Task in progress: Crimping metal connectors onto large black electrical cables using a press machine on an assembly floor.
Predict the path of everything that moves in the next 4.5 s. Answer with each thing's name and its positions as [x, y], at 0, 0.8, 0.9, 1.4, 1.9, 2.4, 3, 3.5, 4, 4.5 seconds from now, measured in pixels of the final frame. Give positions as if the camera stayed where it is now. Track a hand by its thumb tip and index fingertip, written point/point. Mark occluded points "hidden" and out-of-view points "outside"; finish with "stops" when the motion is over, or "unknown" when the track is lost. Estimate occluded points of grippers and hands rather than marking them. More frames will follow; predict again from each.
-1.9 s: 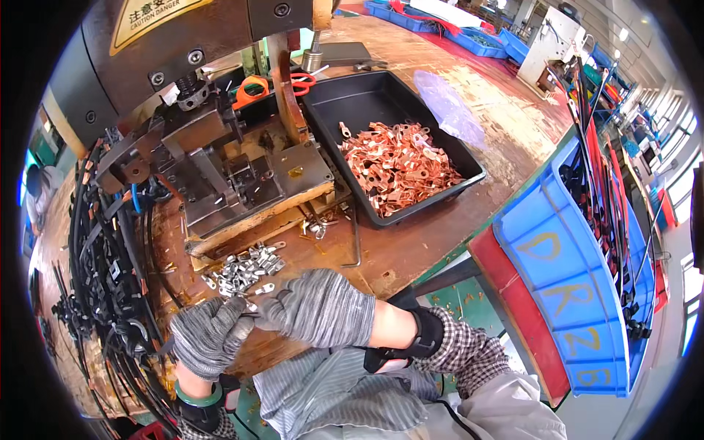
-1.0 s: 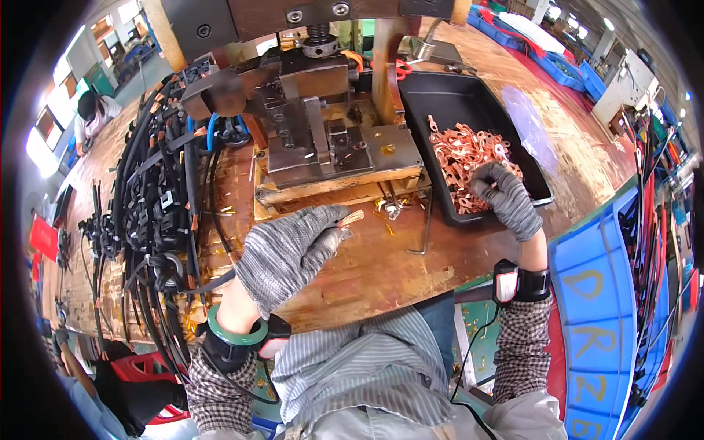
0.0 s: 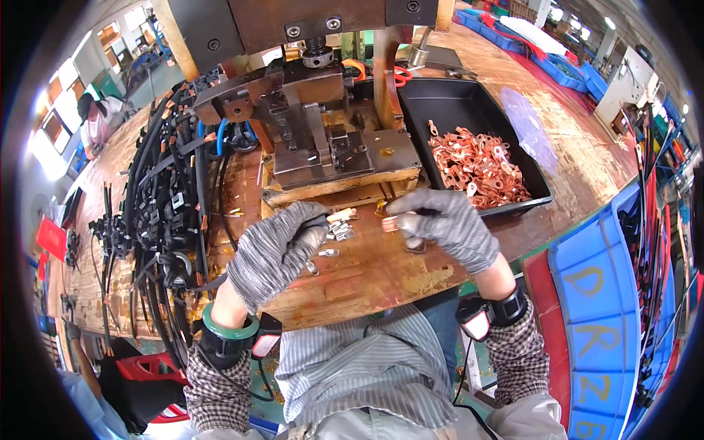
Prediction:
black cable assembly with round housing: [213, 284] [225, 277] [223, 287] [255, 284] [259, 301] [192, 228] [211, 183] stops
copper ring lug: [392, 223] [354, 233] [361, 239] [378, 253] [378, 271] [372, 211] [342, 166] [334, 157] [334, 147] [333, 144]
left hand: [317, 233]/[320, 209] [328, 248]/[335, 225] [330, 254]/[338, 228] [170, 271]/[161, 280] [189, 271]/[167, 269] [91, 262]/[98, 237] [126, 219]/[123, 210] [123, 223]/[122, 212] [119, 219]/[119, 210] [120, 218]/[119, 212]
right hand: [403, 224]/[396, 214] [369, 234]/[363, 223] [371, 239]/[367, 229] [385, 253]/[382, 247] [386, 270]/[383, 263] [381, 211]/[377, 201] [361, 161]/[353, 154] [353, 150]/[346, 142] [346, 142]/[338, 137] [354, 139]/[348, 138]

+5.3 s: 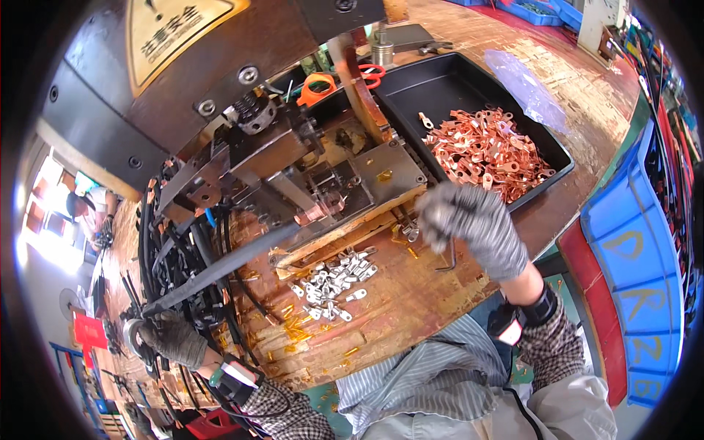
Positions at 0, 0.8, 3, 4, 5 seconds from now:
black cable assembly with round housing: [209, 275] [411, 367] hidden hidden hidden
copper ring lug: [318, 211] [580, 392] hidden hidden hidden
black cable assembly with round housing: hidden hidden [148, 333] outside [223, 374]
left hand: [145, 330]/[141, 317] [288, 345]/[270, 299] [158, 337]/[140, 323] outside [329, 357]/[305, 327]
right hand: [434, 211]/[419, 207] [323, 366]/[262, 317] [608, 206]/[611, 171] [250, 430]/[219, 431] [341, 344]/[349, 331]

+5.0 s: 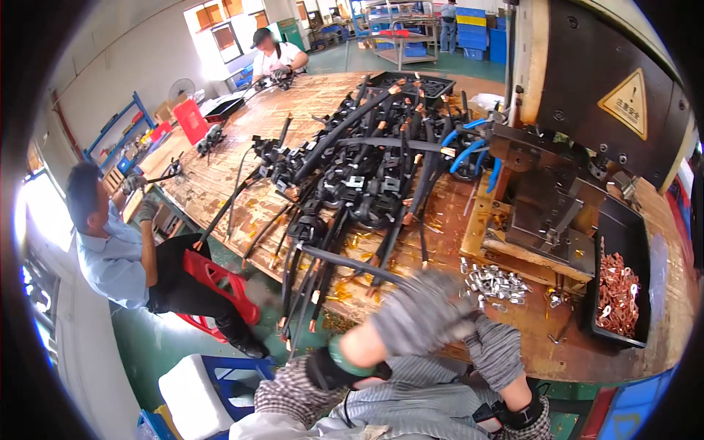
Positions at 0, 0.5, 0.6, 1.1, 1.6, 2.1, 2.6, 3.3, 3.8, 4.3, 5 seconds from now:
black cable assembly with round housing: [347, 262] [359, 264] [356, 263] [363, 262] [377, 255] [395, 253] [417, 250] [419, 251] [410, 253] [390, 246] [388, 247]
copper ring lug: hidden hidden hidden hidden hidden hidden hidden hidden hidden [619, 295] [511, 284]
left hand: [470, 327]/[475, 293] [480, 331]/[482, 314] [473, 328]/[483, 308] [492, 311]/[501, 303] [501, 309]/[522, 296] [454, 274]/[478, 265] [486, 284]/[482, 275] [483, 283]/[484, 274] [481, 284]/[483, 274] [490, 286]/[498, 270] [486, 288]/[497, 271]
right hand: [464, 328]/[470, 324] [493, 334]/[485, 343] [514, 322]/[506, 333] [488, 321]/[498, 310] [488, 321]/[499, 309] [535, 307]/[539, 300] [595, 298]/[599, 285] [609, 288]/[614, 281] [602, 292]/[605, 287] [619, 294]/[633, 273] [524, 290]/[523, 279]

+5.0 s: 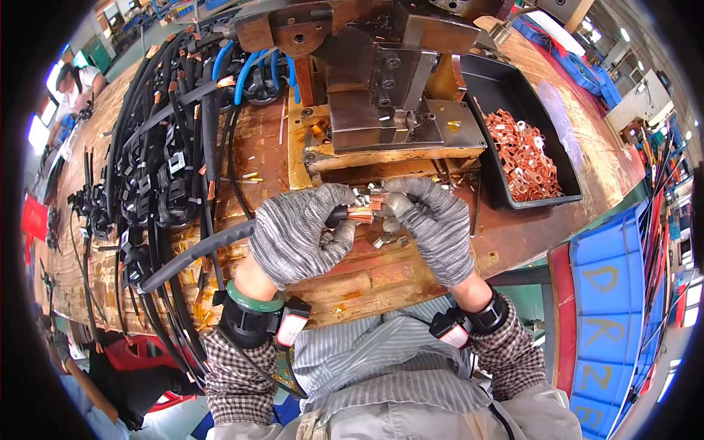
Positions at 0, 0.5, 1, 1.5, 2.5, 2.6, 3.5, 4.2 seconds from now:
black cable assembly with round housing: [196, 252] [193, 252] [185, 267] [207, 239] [253, 202] [206, 233] [227, 245] [210, 151]
copper ring lug: [375, 202] [362, 214] [361, 225] [359, 201] [389, 172] [399, 192] [388, 220] [389, 161]
left hand: [343, 225]/[345, 198] [340, 227]/[344, 196] [350, 238]/[352, 208] [267, 224]/[249, 223] [305, 195]/[284, 201] [316, 206]/[289, 207] [149, 264]/[134, 252] [125, 162]/[115, 150]
right hand: [395, 202]/[388, 189] [382, 214]/[376, 198] [374, 226]/[373, 214] [377, 203]/[374, 197] [411, 166]/[396, 150] [411, 192]/[401, 177] [400, 221]/[391, 210] [410, 164]/[401, 150]

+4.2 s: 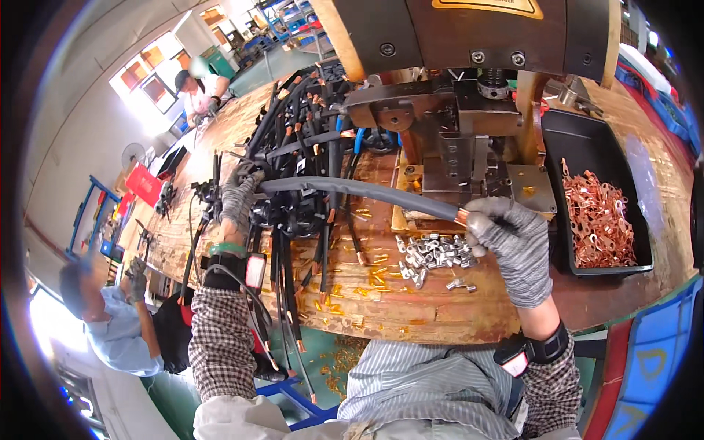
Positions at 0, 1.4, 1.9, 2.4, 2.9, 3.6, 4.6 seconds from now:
black cable assembly with round housing: [336, 185] [392, 170] [401, 167] [402, 168] [386, 168] [229, 176] [199, 379]
copper ring lug: [463, 217] [472, 184] [477, 172] [478, 171] [459, 172] hidden hidden
left hand: [262, 173]/[254, 161] [393, 179]/[390, 173] [386, 176]/[382, 168] [386, 176]/[383, 167] [389, 177]/[389, 168] [255, 158]/[249, 146] [47, 146]/[53, 124]
right hand: [478, 221]/[474, 209] [492, 182]/[486, 175] [491, 168]/[488, 163] [494, 167]/[491, 162] [541, 152]/[538, 145] [565, 173]/[565, 162] [295, 383]/[274, 355]

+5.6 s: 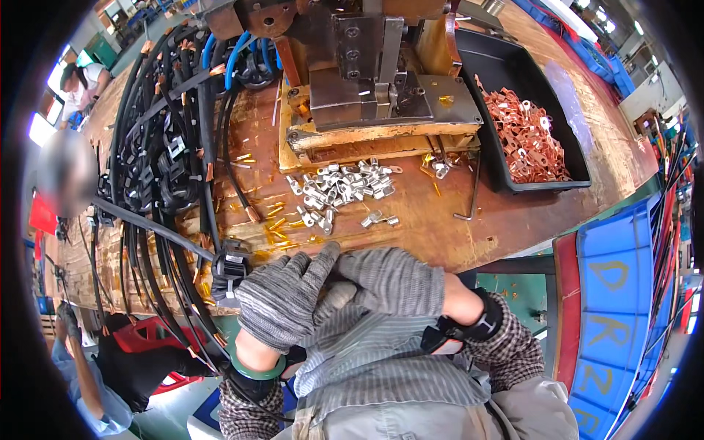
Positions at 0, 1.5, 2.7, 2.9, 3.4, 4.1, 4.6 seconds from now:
black cable assembly with round housing: [225, 267] [220, 263] [220, 263] [224, 260] [221, 263] [228, 272] [211, 291]
silver ring lug: hidden [352, 238] [349, 244] [356, 242] [354, 247] [345, 230] [369, 223]
left hand: [347, 293]/[326, 251] [320, 243]/[320, 226] [330, 254]/[327, 231] [335, 252]/[332, 227] [334, 277]/[325, 241] [264, 288]/[222, 268] [234, 315]/[189, 280]
right hand: [341, 293]/[328, 266] [370, 241]/[362, 228] [369, 246]/[355, 231] [374, 238]/[364, 226] [363, 268]/[342, 250] [317, 252]/[303, 247] [371, 222]/[345, 221]

